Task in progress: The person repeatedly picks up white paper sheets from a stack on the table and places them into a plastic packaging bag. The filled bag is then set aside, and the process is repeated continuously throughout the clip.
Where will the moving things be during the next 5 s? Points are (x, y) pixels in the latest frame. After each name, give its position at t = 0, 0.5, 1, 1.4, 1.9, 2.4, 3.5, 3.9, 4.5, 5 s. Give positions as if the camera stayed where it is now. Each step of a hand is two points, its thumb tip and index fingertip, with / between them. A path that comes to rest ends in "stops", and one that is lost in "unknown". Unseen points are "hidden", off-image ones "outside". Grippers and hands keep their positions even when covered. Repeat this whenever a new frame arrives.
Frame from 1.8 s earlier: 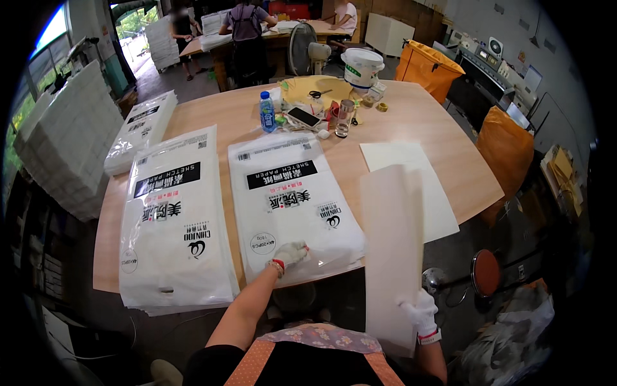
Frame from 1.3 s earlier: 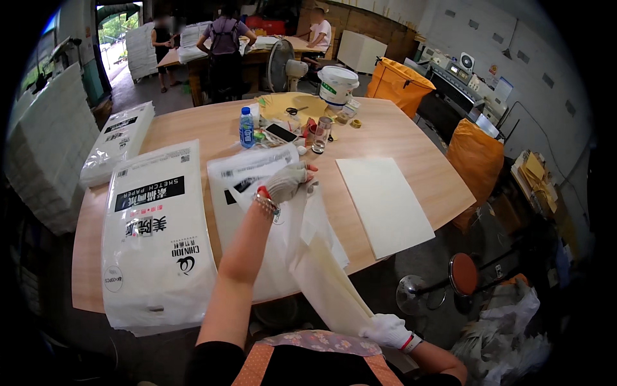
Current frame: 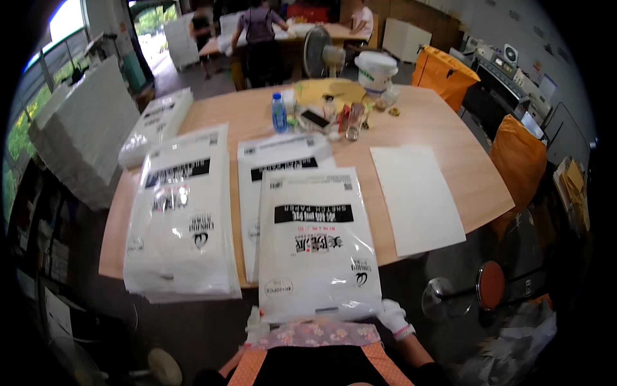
white paper sheets: (416, 198) (416, 198) (416, 198) (416, 198) (417, 220) (401, 259) (370, 273) (343, 278) (329, 246) hidden
printed plastic sketch paper bag: (316, 243) (264, 214) (176, 212) (179, 207) stops
printed plastic sketch paper bag: (253, 198) (253, 198) (253, 198) (253, 198) (253, 198) (253, 198) (287, 202) (304, 209) (315, 224) (314, 257)
left hand: (267, 323)/(265, 324) (210, 298)/(212, 298) (141, 292)/(142, 288) (264, 311)/(263, 309) (373, 256)/(377, 256) (381, 312)/(387, 287) (331, 247)/(332, 244) (340, 160)/(343, 159) (357, 278)/(359, 268) (272, 325)/(273, 324)
right hand: (373, 312)/(375, 312) (317, 257)/(311, 255) (255, 260)/(254, 254) (405, 257)/(412, 246) (398, 267)/(398, 268) (404, 279)/(401, 276) (387, 321)/(403, 318) (368, 321)/(379, 317) (378, 258)/(384, 247) (385, 304)/(382, 280)

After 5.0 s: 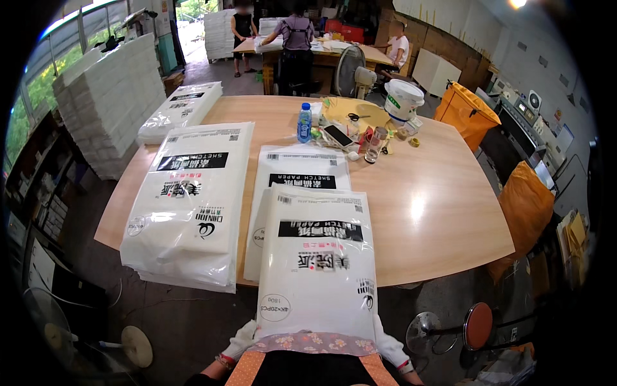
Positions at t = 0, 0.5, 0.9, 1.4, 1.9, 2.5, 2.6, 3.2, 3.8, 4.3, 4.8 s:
printed plastic sketch paper bag: (316, 262) (317, 251) (214, 185) (188, 192) (188, 185) stops
stack of printed plastic bags: (289, 177) (289, 177) (289, 177) (289, 177) (289, 177) (321, 203) (323, 202) (314, 208) (312, 211) (323, 209) (345, 212)
left hand: (258, 324)/(260, 324) (269, 295)/(278, 291) (141, 264)/(144, 252) (131, 225)/(123, 216) (158, 237)/(154, 226) (298, 288)/(293, 268) (300, 287)/(296, 266) (294, 280)/(296, 271) (299, 276)/(299, 272) (293, 273)/(292, 269) (312, 272)/(310, 267)
right hand: (374, 321)/(375, 298) (372, 306)/(370, 300) (284, 260)/(276, 253) (237, 201)/(243, 199) (261, 232)/(267, 218) (350, 266)/(351, 263) (348, 268)/(348, 265) (369, 270)/(373, 265) (375, 265)/(376, 263) (363, 268)/(360, 265) (365, 260)/(372, 244)

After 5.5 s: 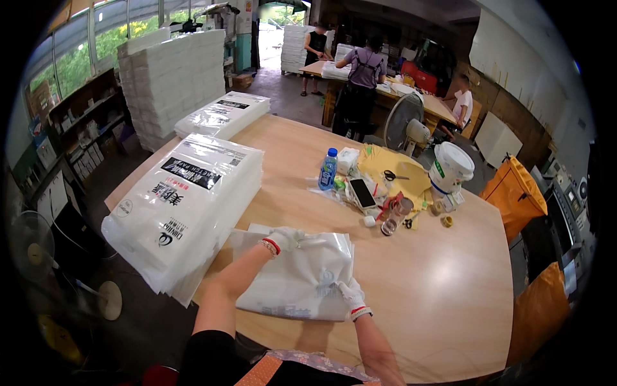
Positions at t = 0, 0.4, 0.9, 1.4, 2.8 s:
stack of printed plastic bags: (294, 275) (297, 275) (292, 270) (293, 275) outside
left hand: (300, 246)/(300, 239) (284, 275)/(283, 274) (275, 320)/(275, 325) (272, 299)/(275, 298) (413, 372)/(423, 360)
right hand: (339, 283)/(342, 281) (344, 286)/(348, 290) (300, 309)/(294, 293) (312, 269)/(308, 258) outside

